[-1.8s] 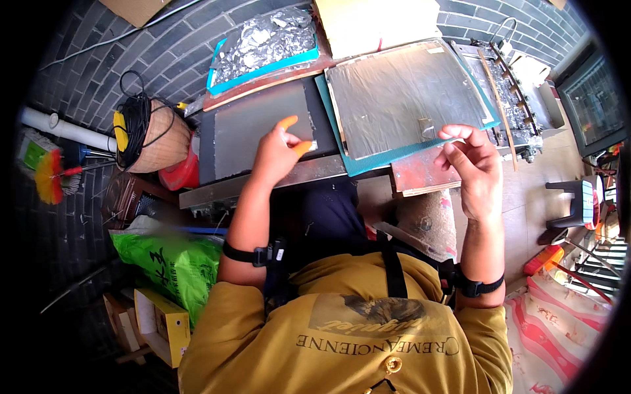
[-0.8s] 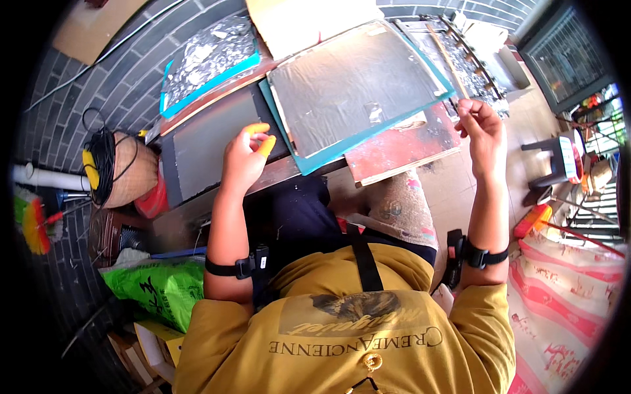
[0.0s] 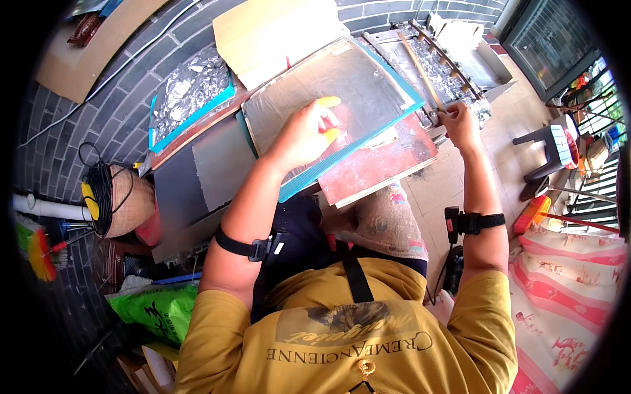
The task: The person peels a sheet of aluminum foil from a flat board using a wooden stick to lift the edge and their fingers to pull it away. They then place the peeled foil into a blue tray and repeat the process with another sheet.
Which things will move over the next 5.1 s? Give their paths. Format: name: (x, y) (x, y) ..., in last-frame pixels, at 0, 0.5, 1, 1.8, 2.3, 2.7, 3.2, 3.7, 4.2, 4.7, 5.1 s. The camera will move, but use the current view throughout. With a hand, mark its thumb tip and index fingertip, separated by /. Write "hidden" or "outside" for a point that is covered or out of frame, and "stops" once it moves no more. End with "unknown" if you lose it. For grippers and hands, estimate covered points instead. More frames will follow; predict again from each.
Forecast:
flat wooden stick: (423, 73) (423, 75) (438, 63) (392, 139) (442, 144) (452, 167) (422, 155) (403, 142) (390, 129) stops
left hand: (335, 131)/(337, 104) (327, 130)/(321, 97) (224, 107)/(207, 98) (243, 105)/(222, 90) (383, 141)/(371, 108) (383, 140)/(369, 106) (377, 143)/(361, 100) (339, 135)/(314, 102) (331, 139)/(303, 108) unknown
right hand: (439, 114)/(449, 113) (443, 117)/(446, 121) (472, 135)/(474, 135) (442, 219)/(441, 201) (464, 233)/(463, 216) (490, 260)/(486, 244) (462, 240)/(458, 225) (453, 221)/(445, 203) (432, 193)/(424, 176) (419, 174)/(411, 160) (407, 167)/(400, 155)

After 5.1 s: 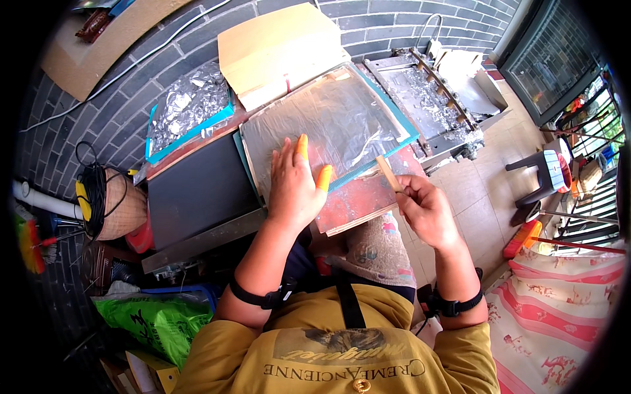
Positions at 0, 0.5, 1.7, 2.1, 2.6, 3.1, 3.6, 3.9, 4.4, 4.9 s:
flat wooden stick: (383, 164) (394, 160) (394, 161) (394, 161) (394, 160) (397, 159) (356, 184) (382, 171) (361, 159) (356, 154)
silver foil sheet: (322, 126) (322, 126) (322, 126) (322, 126) (322, 128) (323, 129) (323, 130) (289, 133) (239, 147) (204, 181)
yellow paper sheet: (279, 46) (279, 46) (290, 50) (292, 72) (321, 129) (325, 128) (293, 171) (288, 187) (278, 198) hidden
right hand: (399, 198)/(392, 187) (407, 188)/(402, 177) (418, 203)/(410, 191) (417, 206)/(409, 196) (418, 204)/(412, 192) (420, 202)/(414, 189) (418, 254)/(409, 240) (437, 246)/(427, 231) (411, 222)/(404, 208) (408, 215)/(398, 202)

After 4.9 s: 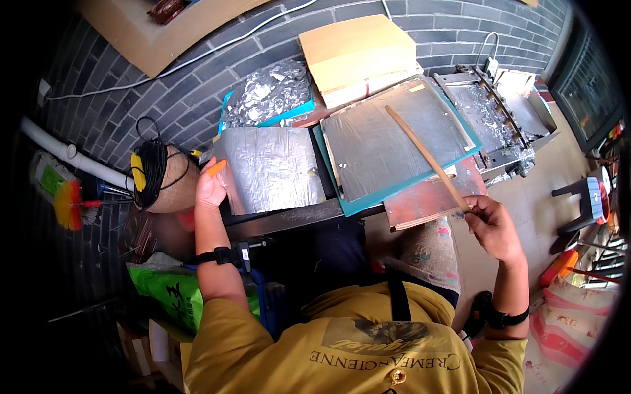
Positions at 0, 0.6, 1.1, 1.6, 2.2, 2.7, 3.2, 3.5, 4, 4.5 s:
flat wooden stick: (429, 158) (392, 153) (381, 155) (343, 201) (361, 184) (520, 100) (516, 102) (502, 103) (513, 91) (511, 90)
left hand: (221, 162)/(223, 152) (227, 177)/(229, 170) (222, 175)/(220, 172) (257, 167)/(254, 160) (278, 181)/(276, 172) (266, 190)/(259, 179) stops
right hand: (468, 218)/(461, 206) (440, 211)/(431, 199) (430, 210)/(421, 199) (403, 239)/(394, 227) (426, 229)/(418, 218) (535, 157)/(535, 157) (531, 136)/(535, 127) (517, 129)/(516, 119) (534, 128)/(538, 122) (540, 135)/(540, 140)

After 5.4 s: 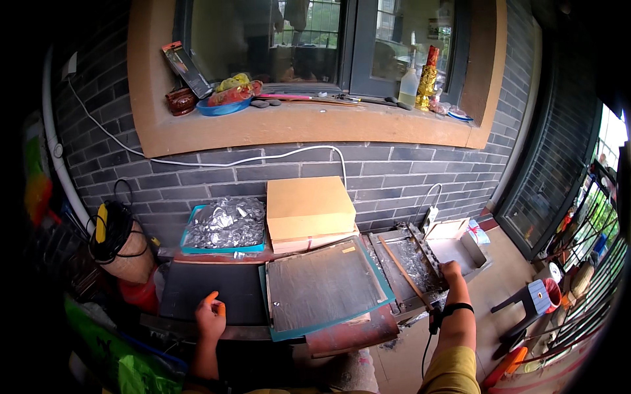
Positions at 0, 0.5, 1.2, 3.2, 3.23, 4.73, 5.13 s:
flat wooden stick: (405, 273) (405, 273) (405, 273) (405, 273) (405, 273) (443, 268) (377, 293)
silver foil sheet: hidden hidden hidden (278, 263) (265, 261) (217, 289) (207, 291)
left hand: (220, 305)/(215, 294) (220, 305)/(216, 293) (222, 305)/(218, 293) (219, 244)/(212, 209) (206, 242)/(199, 210) (179, 277)/(171, 271) (245, 286)/(242, 275)
right hand: (440, 266)/(443, 271) (441, 264)/(443, 269) (455, 267)/(455, 266) (335, 243)/(332, 226) (346, 244)/(343, 228) (450, 321)/(446, 314) (405, 342)/(402, 346)

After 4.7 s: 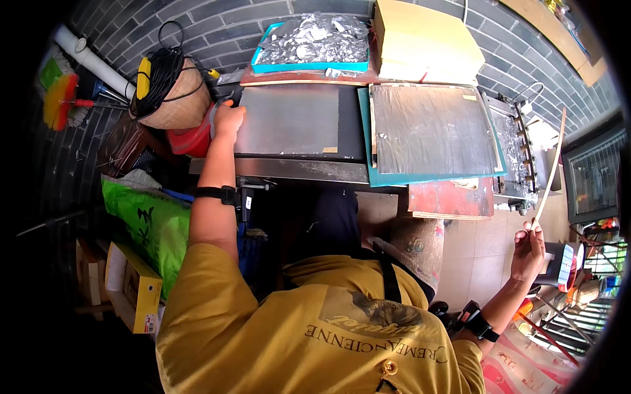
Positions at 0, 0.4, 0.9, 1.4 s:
flat wooden stick: (553, 169) (494, 160) (461, 165) (462, 165)
left hand: (242, 109)/(232, 103) (337, 112)/(333, 98) (374, 122)/(369, 112) (374, 122)/(372, 104)
right hand: (534, 229)/(533, 219) (500, 231)/(496, 234) (480, 243)/(478, 245) (481, 244)/(478, 248)

